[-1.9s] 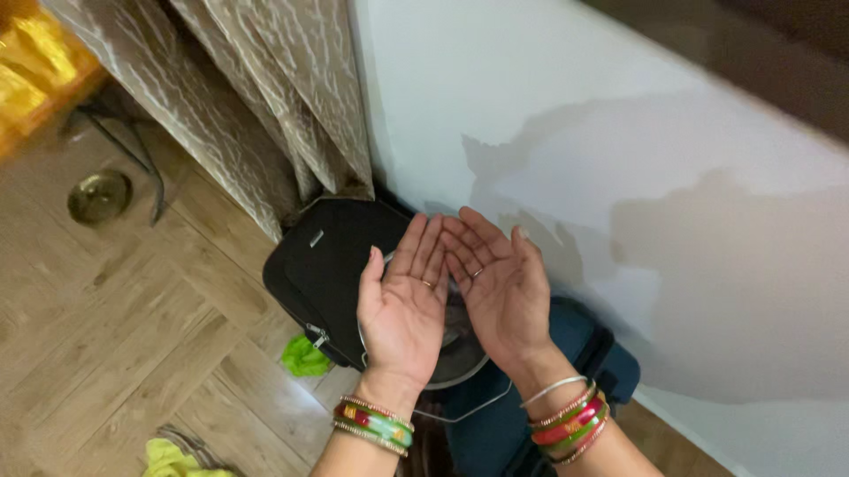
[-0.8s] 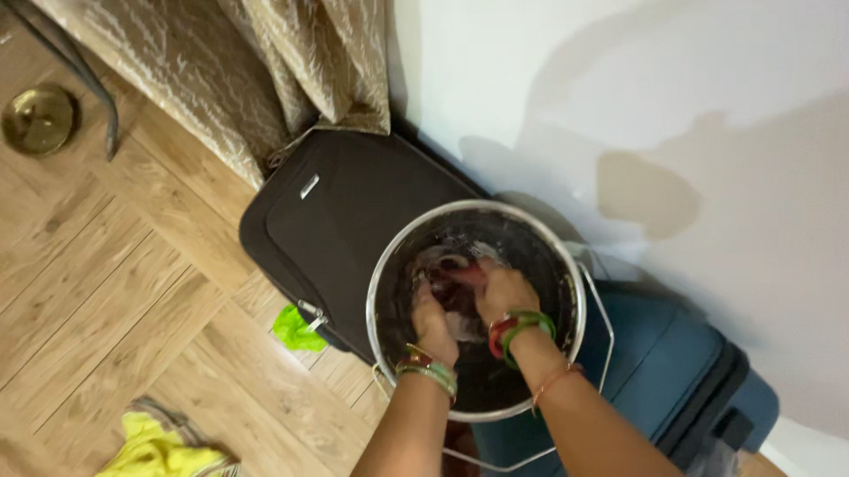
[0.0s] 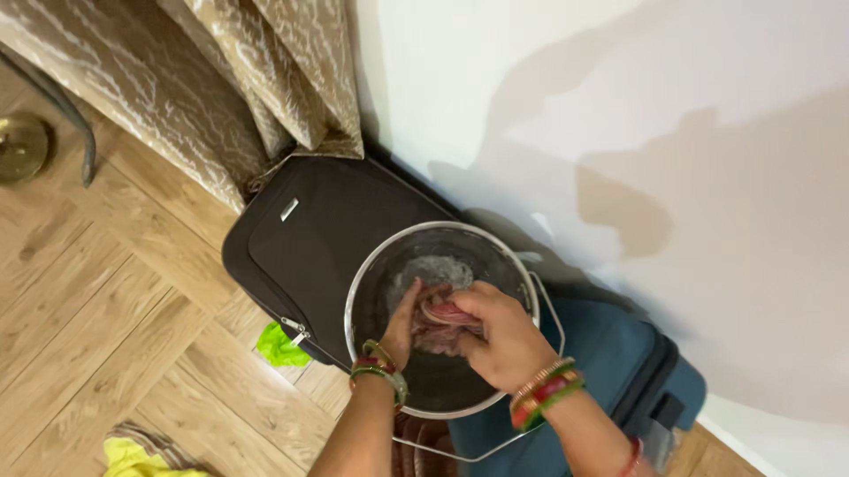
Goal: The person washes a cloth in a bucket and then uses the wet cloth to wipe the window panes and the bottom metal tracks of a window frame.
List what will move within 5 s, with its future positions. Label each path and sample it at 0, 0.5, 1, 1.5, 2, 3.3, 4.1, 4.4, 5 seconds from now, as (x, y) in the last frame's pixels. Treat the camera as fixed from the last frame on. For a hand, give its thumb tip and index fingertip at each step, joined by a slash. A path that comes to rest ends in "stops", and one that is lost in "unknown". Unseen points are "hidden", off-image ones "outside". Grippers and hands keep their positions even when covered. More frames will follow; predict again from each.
pink and maroon patterned cloth: (442, 319) (444, 316) (450, 344) (432, 377) (462, 341) (470, 359) (471, 382) (466, 366) (451, 353)
left hand: (416, 280)/(447, 288) (412, 294)/(456, 294) (461, 327)/(471, 328) (462, 382)/(467, 383) (454, 374)/(437, 340) (456, 371)/(473, 323) (490, 409)/(472, 380) (475, 391)/(451, 342) (437, 389)/(422, 316)
right hand: (468, 344)/(444, 316) (443, 374)/(447, 338) (484, 323)/(463, 292) (454, 366)/(421, 320) (468, 374)/(457, 314) (486, 399)/(485, 368) (479, 374)/(472, 359) (486, 377)/(472, 349) (480, 376)/(470, 322)

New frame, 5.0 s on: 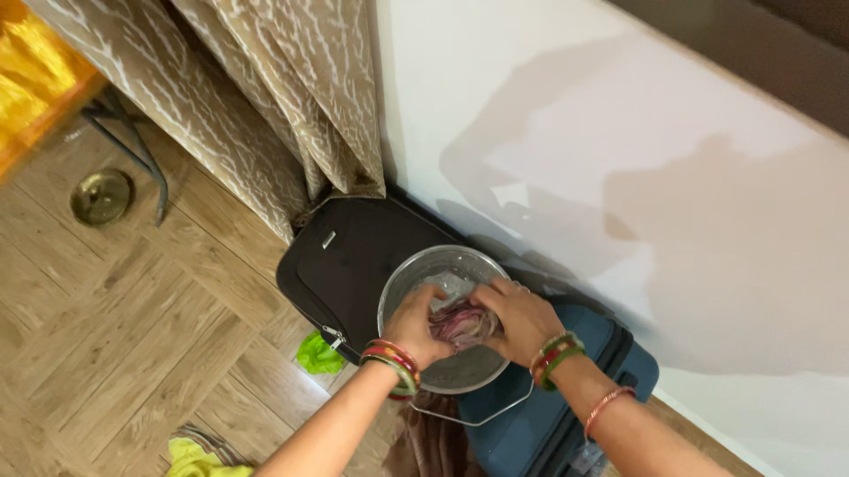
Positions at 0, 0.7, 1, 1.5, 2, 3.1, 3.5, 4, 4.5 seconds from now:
pink and maroon patterned cloth: (460, 322) (458, 341) (551, 374) hidden hidden hidden hidden hidden hidden
left hand: (450, 348)/(440, 296) (418, 326)/(417, 294) (514, 332)/(535, 283) unknown
right hand: (482, 339)/(475, 300) (526, 361)/(515, 334) (672, 344)/(635, 339) outside unknown

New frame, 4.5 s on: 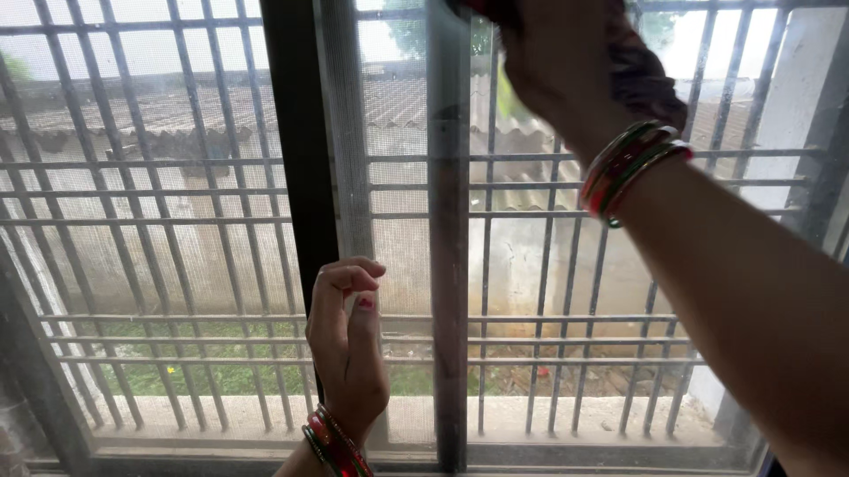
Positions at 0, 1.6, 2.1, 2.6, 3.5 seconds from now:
pink and maroon patterned cloth: hidden (703, 114) (659, 48) (708, 132) (771, 240)
left hand: (365, 298)/(377, 288) (432, 206)/(440, 153) (418, 205)/(433, 158) (413, 200)/(427, 151) (416, 190)/(427, 148)

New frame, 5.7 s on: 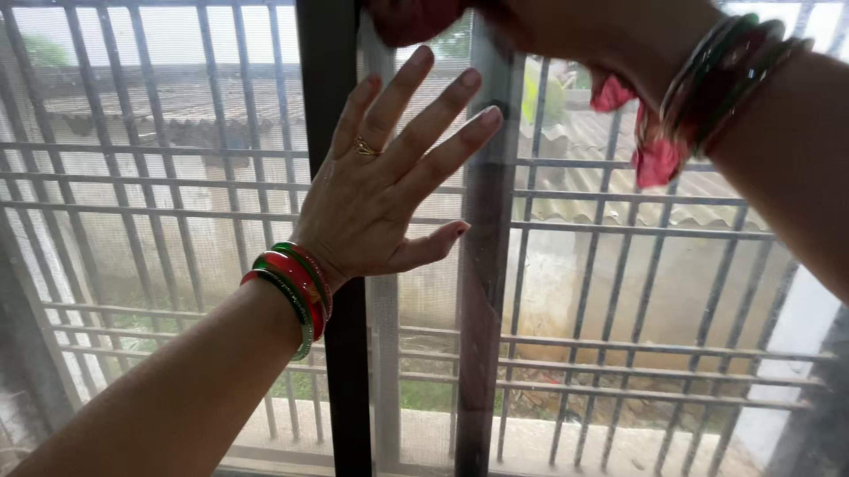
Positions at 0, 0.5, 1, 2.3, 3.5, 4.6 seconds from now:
pink and maroon patterned cloth: hidden hidden hidden outside (708, 142) outside
left hand: (472, 224)/(496, 123) (470, 219)/(521, 122) (455, 213)/(491, 118) (447, 188)/(470, 136) (467, 219)/(474, 108) (478, 170)/(494, 108)

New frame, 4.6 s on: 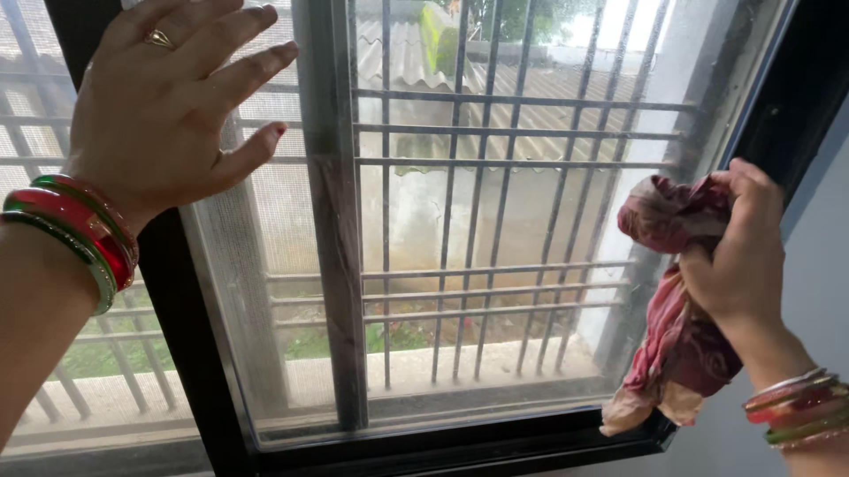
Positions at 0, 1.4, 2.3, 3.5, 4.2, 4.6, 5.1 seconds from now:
pink and maroon patterned cloth: (683, 252) (603, 264) (559, 263) (452, 242) (436, 254) (309, 260) (357, 236)
black-framed sliding glass window panel: (464, 179) (380, 203) (345, 197) (347, 179) (371, 138) (181, 174) (218, 163)
left hand: (279, 120)/(283, 50) (468, 285)/(506, 219) (476, 303)/(486, 235) (493, 326)/(460, 271) (447, 320)/(410, 277) (316, 380)/(258, 333) (357, 360)/(302, 316)
right hand: (693, 238)/(722, 182) (625, 235)/(620, 185) (566, 244)/(538, 230) (513, 258)/(479, 251) (453, 273)/(421, 251) (304, 290)/(306, 266) (364, 258)/(362, 237)

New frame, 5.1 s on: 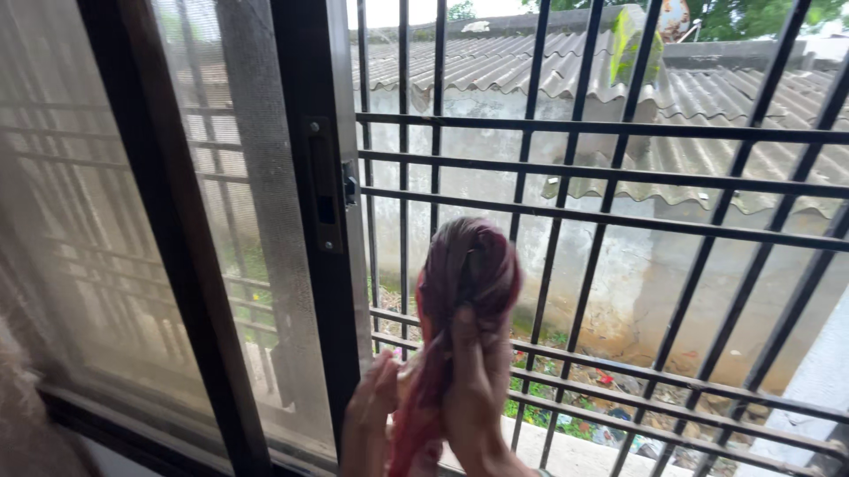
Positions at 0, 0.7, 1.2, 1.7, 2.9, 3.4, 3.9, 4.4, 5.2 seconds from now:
pink and maroon patterned cloth: (464, 285) (732, 406) (735, 397) outside outside outside outside outside outside
left hand: (429, 437)/(384, 366) (478, 460)/(485, 424) outside/(478, 459) outside/(483, 471) outside/(570, 476) outside outside outside outside
right hand: (465, 314)/(472, 285) (715, 420)/(722, 403) (736, 414)/(739, 384) (738, 457)/(793, 446) outside outside outside outside outside

